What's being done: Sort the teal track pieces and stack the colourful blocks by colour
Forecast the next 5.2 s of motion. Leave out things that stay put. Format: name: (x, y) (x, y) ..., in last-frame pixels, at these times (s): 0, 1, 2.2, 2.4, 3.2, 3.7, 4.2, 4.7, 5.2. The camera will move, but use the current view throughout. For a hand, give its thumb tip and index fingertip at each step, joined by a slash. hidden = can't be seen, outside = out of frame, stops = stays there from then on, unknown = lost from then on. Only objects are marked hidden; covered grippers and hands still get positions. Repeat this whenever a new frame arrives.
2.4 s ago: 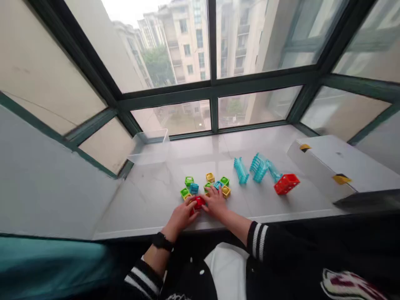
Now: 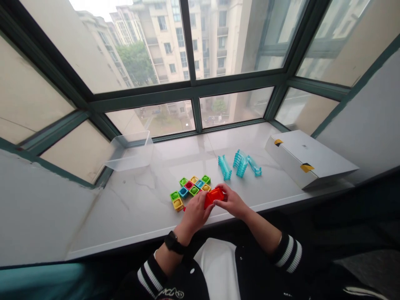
cluster of colourful blocks: (189, 192) (194, 194) (190, 197) (189, 197) (190, 195) (186, 198) (179, 200) (163, 201) (163, 201)
orange blocks: (214, 197) (216, 190) (204, 189) (203, 189) (199, 196) (168, 204) stops
stack of straight teal track pieces: (224, 167) (224, 167) (224, 167) (224, 167) (224, 167) (224, 166) (219, 168) (215, 186) (217, 188)
left hand: (213, 204)/(209, 191) (187, 202)/(188, 193) (194, 200)/(189, 189) (193, 200)/(189, 189) (192, 196)/(190, 195) (186, 198)/(183, 199) (170, 199)/(172, 195) (215, 195)/(212, 182) (213, 202)/(211, 190)
right hand: (215, 201)/(216, 189) (218, 194)/(214, 185) (214, 201)/(211, 190) (212, 203)/(209, 193) (208, 218)/(200, 206) (222, 172)/(224, 163) (221, 177)/(221, 166) (218, 194)/(217, 182) (220, 196)/(221, 183)

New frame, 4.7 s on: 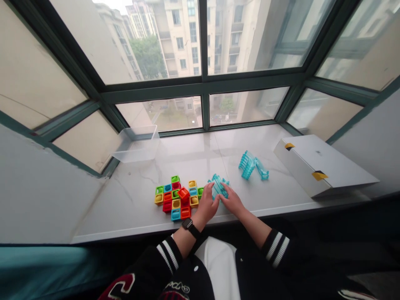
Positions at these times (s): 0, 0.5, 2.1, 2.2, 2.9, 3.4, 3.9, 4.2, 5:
stack of straight teal track pieces: (218, 187) (219, 188) (215, 191) (215, 191) (213, 195) (213, 195) (213, 195) (213, 195) hidden
stack of curved teal track pieces: (247, 165) (247, 165) (247, 165) (247, 164) (245, 166) (227, 166) (206, 184) (209, 186) (211, 188)
left hand: (218, 195)/(215, 182) (215, 202)/(213, 190) (210, 203)/(209, 192) (210, 204)/(209, 193) (240, 160)/(238, 161) (226, 167)/(220, 161) (207, 192)/(199, 181) (203, 193)/(199, 181) (199, 189)/(195, 178)
right hand: (221, 195)/(220, 182) (223, 197)/(225, 184) (226, 190)/(227, 178) (237, 175)/(240, 165) unknown

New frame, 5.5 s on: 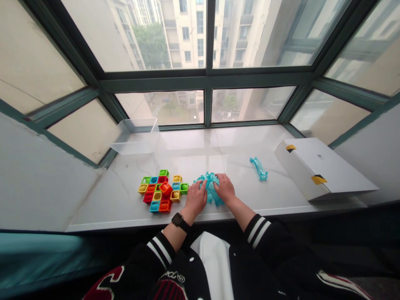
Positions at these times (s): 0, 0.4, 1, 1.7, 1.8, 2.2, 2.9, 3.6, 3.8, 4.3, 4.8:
long wavy teal track piece: (259, 168) (259, 168) (259, 168) (259, 168) (259, 168) (259, 168) (244, 166) (225, 180) (208, 181) (206, 176) (227, 176)
left hand: (205, 191)/(206, 180) (204, 188)/(205, 178) (193, 181)/(192, 172) (203, 188)/(210, 180) (202, 188)/(210, 180) (211, 190)/(221, 183) (213, 194)/(216, 187) (211, 196)/(211, 189) (208, 189)/(204, 182) (199, 184)/(198, 180) (195, 189)/(193, 180)
right hand: (215, 182)/(214, 176) (216, 179)/(215, 172) (209, 184)/(204, 182) (225, 180)/(223, 176) (226, 179)/(224, 174) (233, 177)/(231, 172) (245, 175)/(246, 172) (230, 191)/(230, 187) (213, 192)/(214, 189) (214, 185)/(215, 181) (230, 184)/(231, 181)

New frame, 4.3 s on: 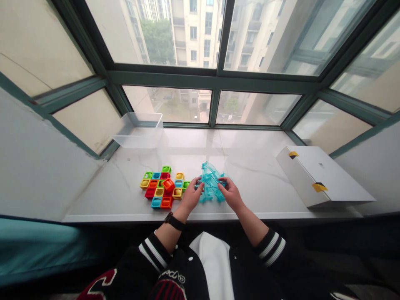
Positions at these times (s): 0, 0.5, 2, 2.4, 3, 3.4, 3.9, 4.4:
cluster of colourful blocks: (162, 187) (162, 187) (162, 187) (162, 187) (162, 187) (158, 185) (150, 184) (151, 184)
orange blocks: (168, 192) (168, 192) (168, 192) (168, 192) (168, 192) (162, 190) (153, 189) (153, 189)
stack of curved teal track pieces: (211, 185) (211, 186) (209, 184) (211, 182) (209, 182) (203, 182) (195, 181) (196, 182)
long wavy teal track piece: (212, 175) (231, 177) hidden hidden hidden hidden hidden hidden
left hand: (203, 183)/(201, 179) (197, 188)/(197, 178) (194, 179)/(195, 179) (205, 184)/(202, 186) (205, 191)/(203, 179) (196, 189)/(194, 178) (188, 187)/(186, 176) (198, 200)/(199, 197)
right hand: (218, 184)/(218, 181) (233, 185)/(233, 182) (218, 185)/(220, 179) (218, 185)/(220, 179) (220, 184)/(220, 177) (213, 186)/(213, 178) (204, 187)/(206, 178) (216, 191)/(221, 178)

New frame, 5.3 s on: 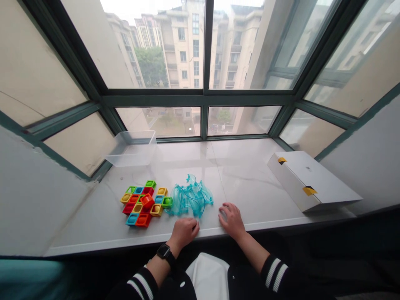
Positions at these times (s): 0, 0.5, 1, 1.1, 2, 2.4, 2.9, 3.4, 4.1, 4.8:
stack of curved teal track pieces: (191, 197) (191, 197) (194, 196) (195, 196) (198, 198) (205, 200) (206, 200) (201, 200) stops
small curved teal track piece: hidden hidden hidden hidden hidden hidden hidden (204, 184) (208, 179) (222, 193)
left hand: (197, 223)/(194, 231) (194, 219)/(190, 230) (187, 197)/(184, 186) (188, 197)/(186, 186) (197, 198)/(195, 190) (205, 199)/(204, 191) (214, 215)/(213, 201) (223, 223)/(224, 210) (218, 222)/(218, 207) (212, 210)/(212, 197)
right hand: (222, 214)/(220, 210) (223, 213)/(220, 210) (218, 201)/(217, 194) (210, 195)/(209, 187) (200, 195)/(201, 186) (208, 195)/(209, 188) (213, 185)/(211, 182) (210, 186)/(206, 183) (214, 186)/(211, 180) (230, 205)/(227, 195)

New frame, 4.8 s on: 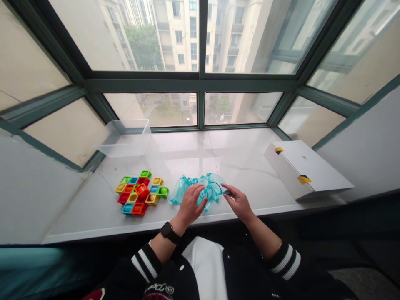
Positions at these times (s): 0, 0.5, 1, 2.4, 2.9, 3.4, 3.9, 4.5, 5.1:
small curved teal track piece: (217, 182) (211, 187) (224, 182) (236, 170) stops
left hand: (206, 199)/(206, 187) (203, 189)/(200, 179) (222, 200)/(223, 192) (177, 190)/(176, 185) (176, 188)/(175, 184) (175, 191)/(174, 186) (184, 191)/(179, 191) (179, 187)/(178, 190) (179, 190)/(178, 192)
right hand: (225, 194)/(222, 185) (223, 199)/(218, 196) (231, 195)/(227, 191) (239, 180)/(236, 177) (239, 179)/(236, 177) (239, 180)/(236, 178) (238, 180)/(239, 174) (240, 180)/(242, 173) (196, 198)/(194, 191)

